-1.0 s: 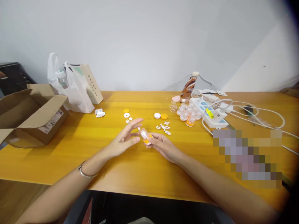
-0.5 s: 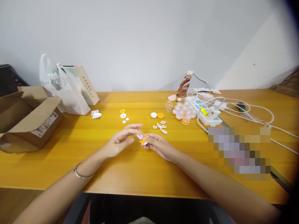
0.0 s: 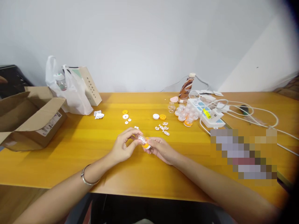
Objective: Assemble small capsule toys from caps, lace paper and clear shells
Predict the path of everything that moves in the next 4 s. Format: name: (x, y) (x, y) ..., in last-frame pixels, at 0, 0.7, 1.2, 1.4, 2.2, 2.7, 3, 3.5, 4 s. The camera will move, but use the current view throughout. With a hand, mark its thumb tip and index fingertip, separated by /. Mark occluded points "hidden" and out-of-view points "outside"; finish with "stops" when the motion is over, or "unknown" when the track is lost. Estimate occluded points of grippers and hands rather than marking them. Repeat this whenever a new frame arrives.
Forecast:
clear capsule toy with orange base: (144, 142) (145, 138) (145, 136) (143, 136) (164, 124) (194, 124) (198, 123) (196, 120) (195, 121)
left hand: (140, 140)/(142, 135) (147, 144)/(148, 140) (146, 142)/(148, 137) (145, 141)/(146, 141) (144, 142)/(145, 128) (143, 146)/(148, 135) (144, 149)/(149, 138) (143, 149)/(149, 139) (145, 158)/(150, 144)
right hand: (147, 140)/(145, 146) (151, 137)/(150, 136) (151, 136)/(150, 134) (147, 139)/(151, 135) (160, 124)/(160, 122) (190, 129)/(194, 127) (194, 126)/(199, 124) (196, 123)/(201, 118) (168, 124)/(173, 129)

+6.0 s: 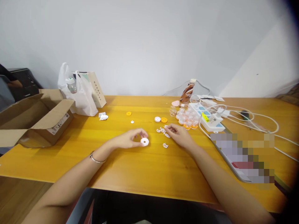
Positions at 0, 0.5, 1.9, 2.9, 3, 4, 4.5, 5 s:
tiny axle pin: hidden hidden (133, 132) (148, 137) (149, 137) (145, 141) hidden hidden
left hand: (144, 144)/(147, 138) (140, 139)/(144, 133) (133, 132)/(132, 133) (146, 140)/(149, 139) (146, 139)/(149, 139) (145, 143)/(147, 144) (139, 146)/(145, 143) (139, 148)/(145, 143)
right hand: (165, 128)/(166, 132) (164, 129)/(165, 132) (157, 133)/(158, 136) (149, 139)/(148, 142) (149, 139)/(148, 142) (147, 147)/(145, 140) (147, 146)/(143, 142) (146, 146)/(142, 145)

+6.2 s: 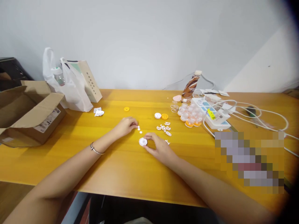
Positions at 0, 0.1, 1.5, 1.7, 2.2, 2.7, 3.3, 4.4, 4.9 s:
tiny white gear: (136, 126) (136, 127) (141, 137) hidden hidden hidden hidden hidden hidden
tiny white gear: (139, 129) (139, 129) (139, 129) (139, 129) (139, 130) (136, 129) (136, 131) (142, 141) hidden
left hand: (137, 126)/(137, 127) (135, 127)/(135, 129) (138, 137)/(143, 138) (135, 128)/(137, 126) (138, 129)/(140, 131) (135, 130)/(137, 131) (133, 133)/(134, 135) (141, 143)/(145, 144) (144, 142)/(146, 144)

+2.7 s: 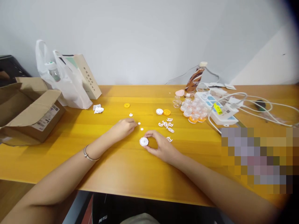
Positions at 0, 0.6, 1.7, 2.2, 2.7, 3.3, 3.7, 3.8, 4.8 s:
round white plastic base: (144, 142) (144, 142) (144, 142) (145, 141) (146, 136) (144, 140) (144, 140) (144, 140) (147, 139)
round orange cap: (167, 112) (167, 112) (167, 112) (167, 112) (167, 112) (168, 112) (168, 103) (152, 113) (144, 136)
tiny white gear: (137, 126) (136, 128) (142, 138) hidden hidden hidden hidden hidden hidden
left hand: (135, 126)/(137, 128) (134, 130)/(134, 132) (142, 140)/(146, 141) (145, 139)/(147, 141) (145, 137)/(147, 136) (166, 113)/(171, 111) (165, 107)/(170, 102) (149, 113)/(155, 107) (143, 141)/(150, 132)

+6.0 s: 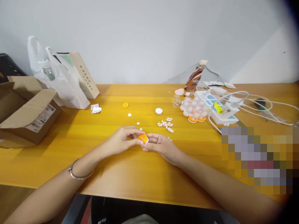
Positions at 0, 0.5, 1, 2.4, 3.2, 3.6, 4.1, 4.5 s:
round white plastic base: (145, 141) (145, 143) (146, 142) (144, 141) (146, 142) (146, 145) stops
round orange cap: (143, 138) (143, 141) (143, 139) (140, 135) (134, 141) hidden hidden hidden
left hand: (143, 142)/(146, 136) (143, 144)/(147, 137) (144, 145)/(146, 136) (138, 140)/(143, 130) (143, 142)/(147, 140) (140, 144)/(145, 142) (140, 145)/(147, 142) (141, 146)/(146, 145)
right hand: (145, 146)/(141, 139) (144, 147)/(140, 139) (144, 147)/(142, 137) (145, 147)/(142, 137) (145, 148)/(142, 140) (145, 148)/(140, 144) stops

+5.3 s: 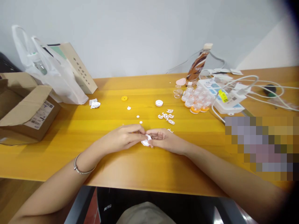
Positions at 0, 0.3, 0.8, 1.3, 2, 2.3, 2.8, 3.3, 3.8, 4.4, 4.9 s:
round white plastic base: (146, 141) (147, 138) (147, 133) (147, 132) (148, 137) (148, 139) (140, 140) (142, 142) stops
round orange cap: hidden (131, 139) (133, 136) (141, 128) (145, 136) (145, 137) (140, 137) (142, 138) stops
left hand: (141, 140)/(147, 140) (142, 140)/(150, 138) (134, 140)/(139, 136) (139, 132)/(145, 124) (142, 138)/(151, 132) (143, 139)/(150, 133) (141, 144)/(147, 138) (146, 146)/(149, 129) (159, 114)/(163, 115) (159, 110)/(160, 112) (157, 114)/(157, 116)
right hand: (146, 144)/(145, 143) (147, 141)/(144, 139) (148, 140)/(144, 131) (148, 138)/(144, 131) (145, 142)/(146, 133) (144, 142)/(146, 136) (147, 145)/(151, 134) (169, 135)/(170, 131) (170, 112)/(171, 114) (170, 117)/(171, 117) (162, 115)/(162, 117)

